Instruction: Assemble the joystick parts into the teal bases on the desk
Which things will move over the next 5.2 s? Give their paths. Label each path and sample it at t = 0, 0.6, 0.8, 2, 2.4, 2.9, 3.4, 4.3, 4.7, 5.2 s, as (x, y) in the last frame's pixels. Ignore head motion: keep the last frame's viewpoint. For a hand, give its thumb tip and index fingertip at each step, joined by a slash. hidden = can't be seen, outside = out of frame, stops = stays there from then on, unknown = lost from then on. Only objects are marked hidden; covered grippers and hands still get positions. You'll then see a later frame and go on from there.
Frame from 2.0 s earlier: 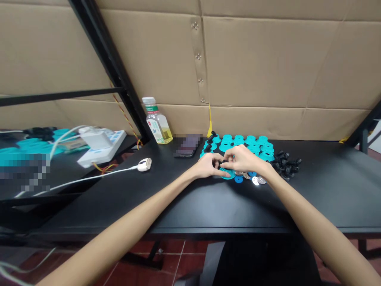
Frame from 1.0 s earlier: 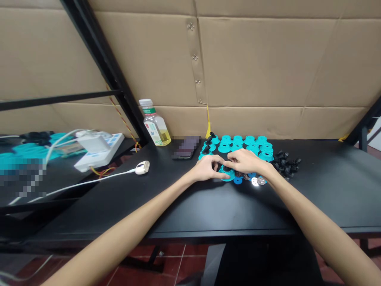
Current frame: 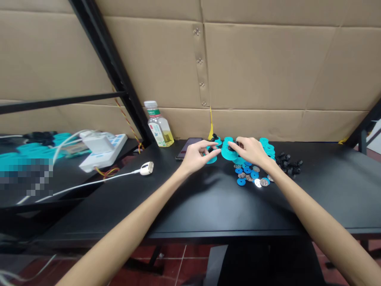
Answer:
black joystick knob: (232, 147) (223, 152) stops
teal plastic base: (227, 147) (226, 144) (226, 144) (226, 171) (226, 171) (227, 172) (227, 172) (225, 171) (226, 172) (225, 162)
silver metal disc: hidden hidden hidden (240, 176) (239, 177) (232, 166) (226, 166) (225, 168) (226, 168) (226, 160)
left hand: (221, 152)/(219, 146) (212, 152)/(214, 152) (216, 159)/(218, 158) (228, 178)/(228, 165) (228, 177)/(228, 164) (229, 178)/(227, 165) (229, 178)/(228, 166) (229, 177)/(227, 166) (229, 177)/(228, 165) (230, 170)/(227, 155)
right hand: (229, 143)/(236, 151) (223, 141)/(230, 144) (227, 148)/(228, 147) (247, 174)/(246, 173) (241, 178)/(245, 178) (233, 164)/(235, 167) (226, 164)/(227, 165) (228, 170)/(231, 171) (231, 165)/(227, 164) (231, 154)/(231, 152)

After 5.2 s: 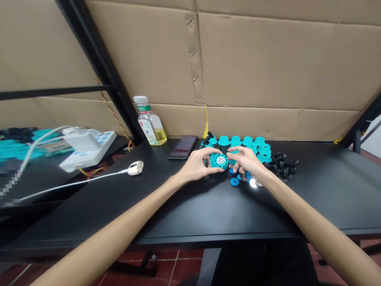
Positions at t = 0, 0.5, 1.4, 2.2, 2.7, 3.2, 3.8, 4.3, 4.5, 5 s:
teal plastic base: (219, 162) (222, 161) (222, 163) (222, 163) (216, 171) (219, 173) stops
silver metal disc: (220, 160) (223, 159) (223, 162) (222, 162) (217, 168) (220, 170) (219, 170) (220, 171) (221, 170) hidden
blue plastic disc: hidden hidden hidden hidden (242, 169) (241, 169) (241, 168) (236, 163) (225, 162) (219, 169)
left hand: (224, 170)/(222, 155) (226, 170)/(224, 153) (226, 172)/(225, 155) (226, 171)/(222, 156) (220, 176)/(218, 164) (222, 178)/(220, 166) stops
right hand: (226, 153)/(227, 152) (226, 153)/(225, 150) (226, 154)/(225, 151) (229, 149)/(228, 151) (245, 160)/(242, 161) (242, 172)/(241, 169) (240, 172)/(240, 168) (235, 160)/(240, 170) (226, 161)/(229, 167) (224, 167)/(224, 167)

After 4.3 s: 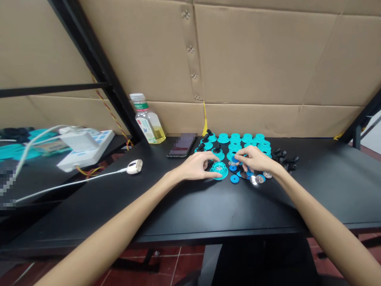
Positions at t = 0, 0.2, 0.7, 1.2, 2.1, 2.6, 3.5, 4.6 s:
blue plastic disc: (235, 160) (225, 160) (218, 166) (220, 168) stops
small black ring: hidden hidden hidden hidden (239, 166) (237, 164) (222, 166) (223, 167)
left hand: (222, 177)/(219, 164) (223, 177)/(219, 166) (223, 177)/(219, 165) (222, 178)/(221, 162) (222, 177)/(221, 166) (222, 177)/(224, 160) (223, 177)/(226, 154) (222, 175)/(221, 170)
right hand: (235, 158)/(240, 167) (225, 159)/(228, 164) (223, 164)/(223, 164) (238, 157)/(233, 157) (242, 168)/(239, 169) (243, 164)/(237, 165) (228, 162)/(223, 162) (232, 167)/(224, 167)

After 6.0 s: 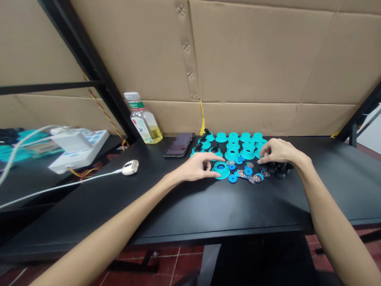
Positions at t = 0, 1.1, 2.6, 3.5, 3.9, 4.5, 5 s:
left hand: (221, 176)/(224, 162) (227, 176)/(226, 163) (226, 176)/(225, 165) (225, 176)/(218, 170) (226, 177)/(224, 167) stops
right hand: (260, 162)/(263, 159) (232, 162)/(222, 162) (224, 164)/(223, 162) (222, 162)/(228, 166) (219, 157)/(229, 161) (227, 155)/(228, 155) (222, 163)/(235, 167)

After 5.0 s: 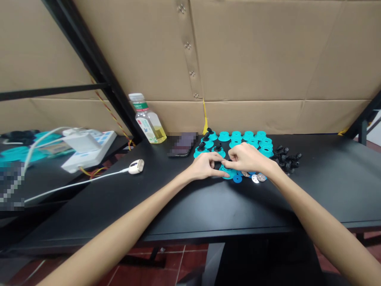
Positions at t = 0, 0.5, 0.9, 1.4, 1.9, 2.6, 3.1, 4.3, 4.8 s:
left hand: (229, 177)/(226, 167) (230, 177)/(223, 170) (230, 177)/(217, 171) (230, 178)/(227, 167) stops
right hand: (225, 162)/(238, 166) (226, 162)/(221, 158) (224, 163)/(227, 163) (219, 159)/(228, 161) (221, 157)/(238, 164) (224, 159)/(227, 165) (221, 161)/(223, 163) (220, 159)/(235, 167) (222, 164)/(230, 168)

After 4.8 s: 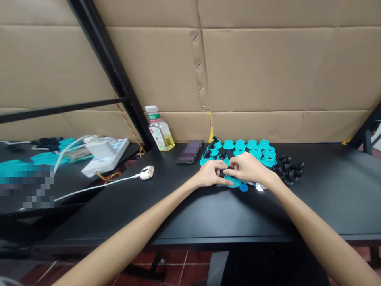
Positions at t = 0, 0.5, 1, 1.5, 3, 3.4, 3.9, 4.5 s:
teal plastic base: (233, 182) (232, 181) (232, 182) (232, 182) (235, 141) (226, 150) (225, 153) (225, 153)
black joystick knob: (233, 174) (233, 174) (232, 173) (231, 172) (239, 132) (232, 140) (225, 147) (225, 147)
teal plastic base: (229, 145) (229, 145) (229, 145) (229, 145) (229, 145) (229, 144) (230, 144) (236, 139)
left hand: (234, 185)/(228, 178) (232, 186)/(231, 174) (232, 185)/(232, 174) (233, 185)/(228, 177) (231, 177)/(230, 163) (230, 178)/(228, 173) (232, 179)/(229, 176) (228, 173)/(227, 174)
right hand: (227, 171)/(235, 175) (228, 159)/(239, 171) (225, 172)/(242, 177) (228, 175)/(228, 177) (234, 133)/(236, 136) (221, 145)/(224, 145) (230, 143)/(228, 141) (238, 139)/(238, 139)

